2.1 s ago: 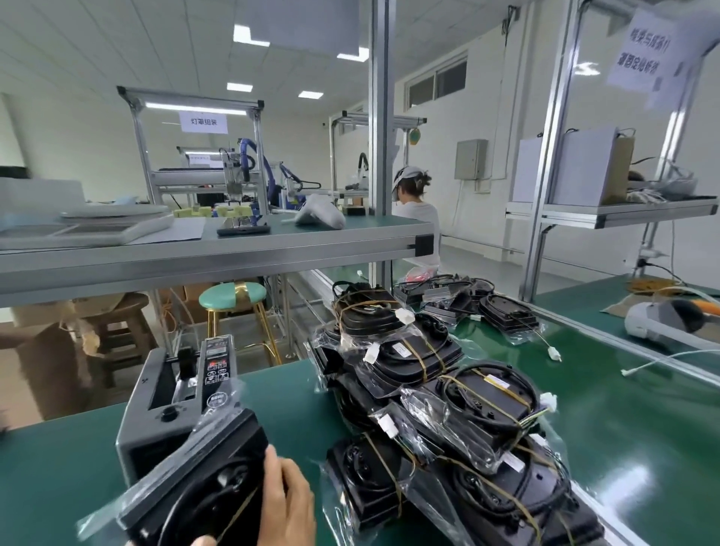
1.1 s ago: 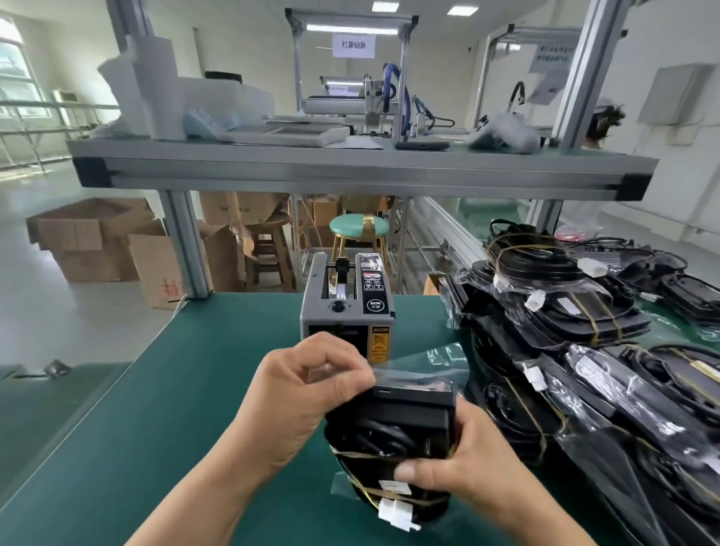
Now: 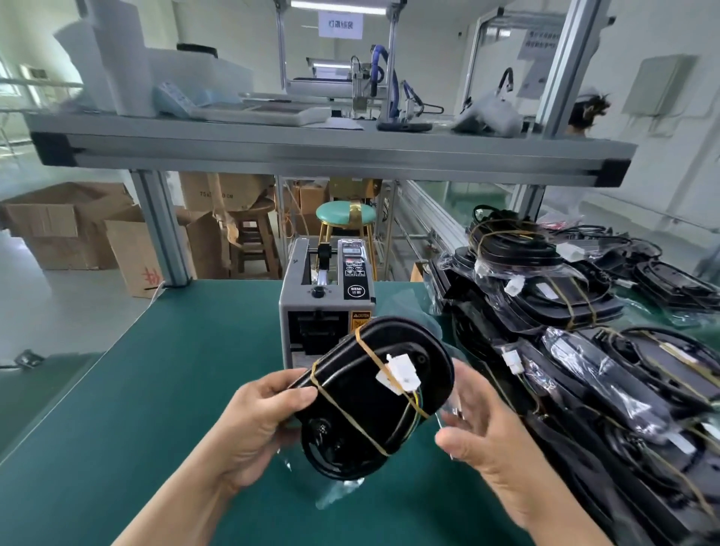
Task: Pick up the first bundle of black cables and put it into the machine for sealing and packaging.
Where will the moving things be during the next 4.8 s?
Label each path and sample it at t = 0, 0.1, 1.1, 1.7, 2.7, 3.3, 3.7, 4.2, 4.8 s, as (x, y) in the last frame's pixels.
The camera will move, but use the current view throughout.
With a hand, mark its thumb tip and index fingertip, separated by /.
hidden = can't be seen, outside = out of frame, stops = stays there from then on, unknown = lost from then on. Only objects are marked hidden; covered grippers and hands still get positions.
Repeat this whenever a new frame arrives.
black cable bundle with clear plastic wrap: (371, 396) (390, 404) (391, 401) (385, 399) (376, 407) (388, 393) (390, 394) (390, 402) (394, 405)
left hand: (320, 403)/(326, 384) (337, 410)/(344, 397) (377, 375)/(363, 374) (360, 359)/(346, 330) (373, 336)/(378, 341) (312, 340)/(313, 345) (322, 323)/(322, 332) (351, 339)/(348, 357) (385, 350)/(382, 364)
right hand: (427, 457)/(427, 366) (405, 449)/(402, 377) (377, 411)/(389, 358) (385, 379)/(389, 339) (369, 401)/(363, 348) (378, 386)/(390, 339) (380, 390)/(392, 337) (372, 405)/(385, 354) (375, 392)/(379, 349)

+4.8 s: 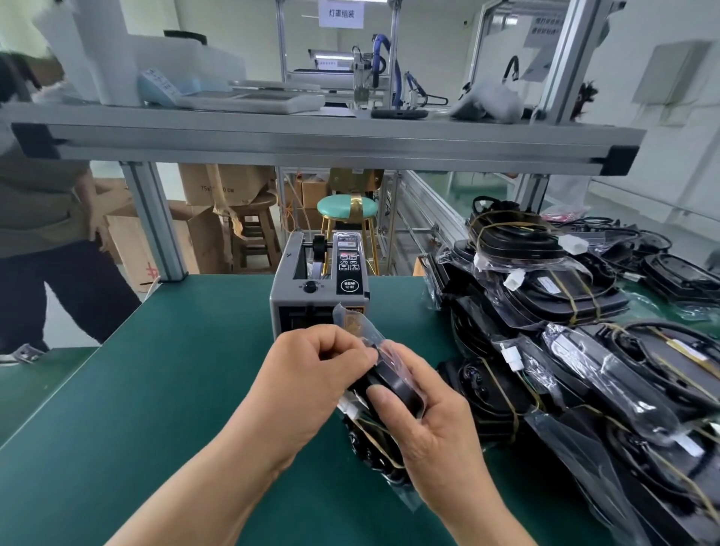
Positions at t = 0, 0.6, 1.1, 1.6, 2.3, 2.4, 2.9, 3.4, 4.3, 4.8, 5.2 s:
black cable bundle with clear plastic wrap: (382, 405) (384, 403) (378, 404) (372, 404) (351, 397) (365, 406) (365, 415) (375, 421) (371, 419) (370, 418) (374, 425)
left hand: (374, 347)/(371, 363) (376, 356)/(368, 357) (365, 361)/(360, 358) (351, 350)/(342, 363) (399, 430)/(351, 353) (410, 462)/(373, 374) (409, 481)/(376, 405) (376, 391)/(365, 406) (305, 329)/(305, 337) (307, 323)/(302, 325) (349, 367)/(336, 384)
right hand: (362, 391)/(367, 347) (363, 393)/(371, 343) (355, 393)/(368, 348) (355, 403)/(368, 348) (375, 457)/(378, 378) (377, 465)/(386, 389) (412, 424)/(392, 400) (384, 445)/(389, 399) (402, 438)/(390, 412) (384, 450)/(391, 403) (381, 466)/(393, 410)

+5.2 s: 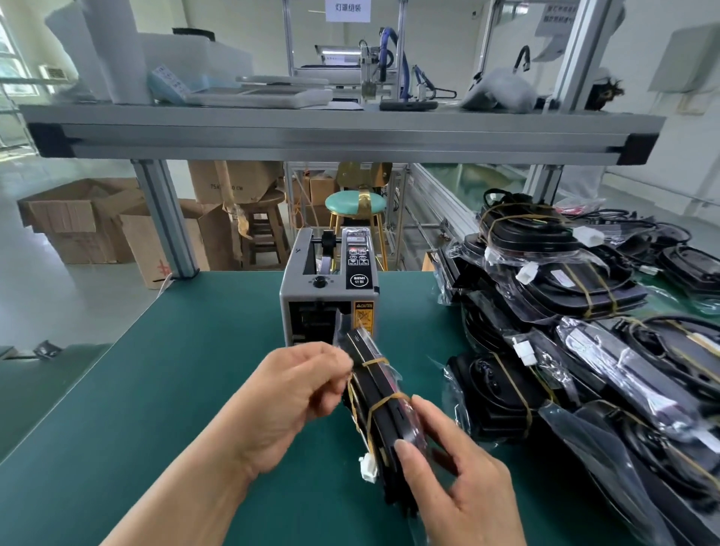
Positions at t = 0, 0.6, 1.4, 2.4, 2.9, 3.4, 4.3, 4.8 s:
left hand: (359, 361)/(346, 378) (396, 400)/(390, 416) (390, 389)/(372, 385) (309, 321)/(312, 330) (318, 319)/(318, 321) (357, 331)/(355, 346) (356, 332)/(349, 339) (352, 325)/(356, 341)
right hand: (391, 459)/(403, 404) (392, 461)/(404, 403) (391, 458)/(406, 398) (353, 355)/(358, 355) (352, 355)/(355, 347) (348, 361)/(349, 354) (346, 362)/(349, 363) (344, 364)/(345, 357)

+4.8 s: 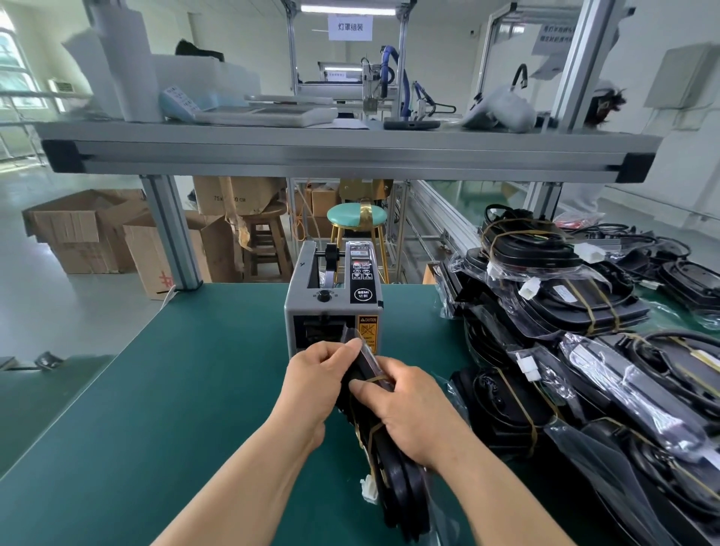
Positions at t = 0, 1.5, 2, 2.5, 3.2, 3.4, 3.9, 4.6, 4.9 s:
black cable bundle with clear plastic wrap: (391, 448) (404, 413) (410, 415) (404, 426) (396, 429) (396, 431) (395, 428) (396, 424) (404, 426)
left hand: (358, 340)/(361, 356) (319, 340)/(320, 348) (320, 331)/(314, 334) (403, 373)/(393, 390) (398, 377)/(386, 392) (399, 378)/(390, 395) (396, 377)/(384, 394) (402, 363)/(365, 345) (414, 402)/(388, 347)
right hand: (350, 380)/(351, 372) (439, 376)/(422, 348) (451, 387)/(423, 360) (441, 387)/(408, 368) (431, 396)/(397, 370) (431, 393)/(397, 367) (427, 398)/(397, 368) (434, 401)/(399, 368) (445, 392)/(413, 362)

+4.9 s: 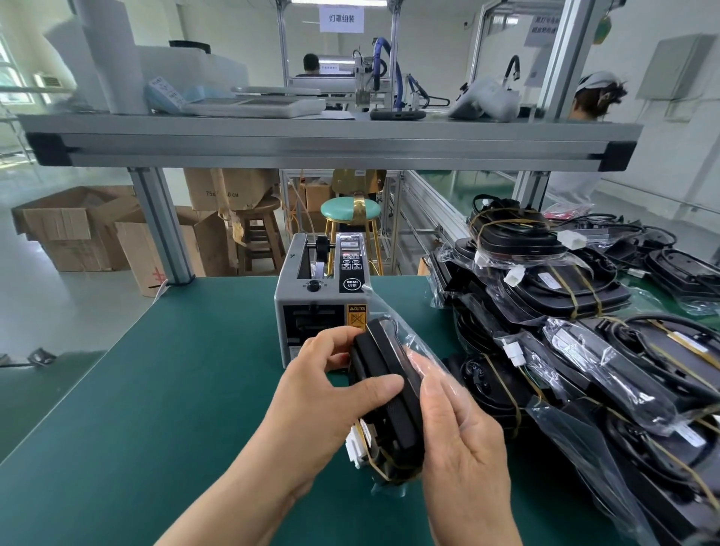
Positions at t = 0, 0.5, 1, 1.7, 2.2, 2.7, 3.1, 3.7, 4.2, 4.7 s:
black cable bundle with clear plastic wrap: (388, 405) (366, 399) (360, 420) (356, 427) (366, 429) (370, 435) (369, 435) (365, 432) stops
left hand: (398, 382)/(375, 331) (365, 382)/(354, 342) (389, 459)/(379, 441) (309, 325)/(313, 334) (309, 322)/(303, 323) (389, 424)/(380, 440) (387, 427)/(369, 439) (383, 434)/(368, 429) (389, 439)/(365, 407) (388, 455)/(347, 420)
right hand: (427, 372)/(397, 343) (384, 400)/(378, 365) (399, 447)/(398, 398) (398, 436)/(388, 405) (400, 448)/(393, 411) (399, 450)/(389, 418) (393, 449)/(384, 417) (397, 454)/(385, 414) (398, 451)/(386, 412) (374, 371)/(382, 337)

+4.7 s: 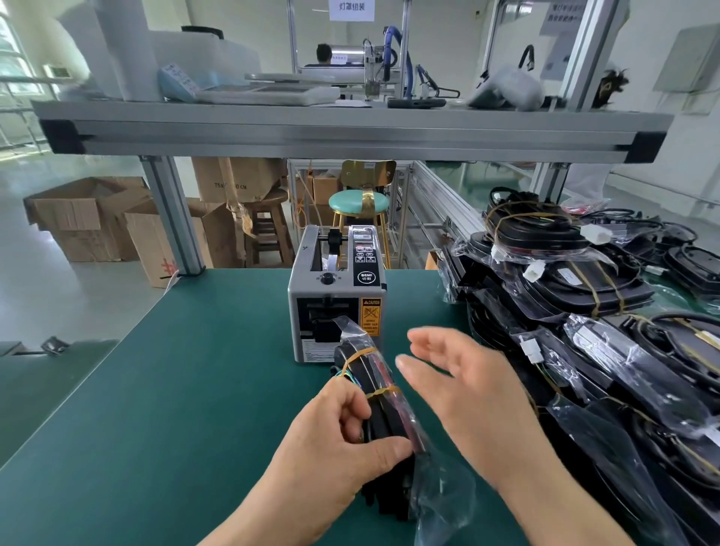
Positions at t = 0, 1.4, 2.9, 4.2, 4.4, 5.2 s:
black cable bundle with clear plastic wrap: (380, 428) (365, 431) (367, 429) (382, 424) (377, 427) (383, 428)
left hand: (408, 452)/(364, 416) (340, 354)/(340, 357) (325, 347)/(322, 353) (311, 326)/(305, 327) (323, 319)/(323, 327) (355, 340)/(358, 354)
right hand: (392, 366)/(399, 332) (341, 344)/(355, 355) (347, 351)/(363, 358) (381, 329)/(398, 352) (373, 331)/(390, 353) (379, 334)/(394, 357)

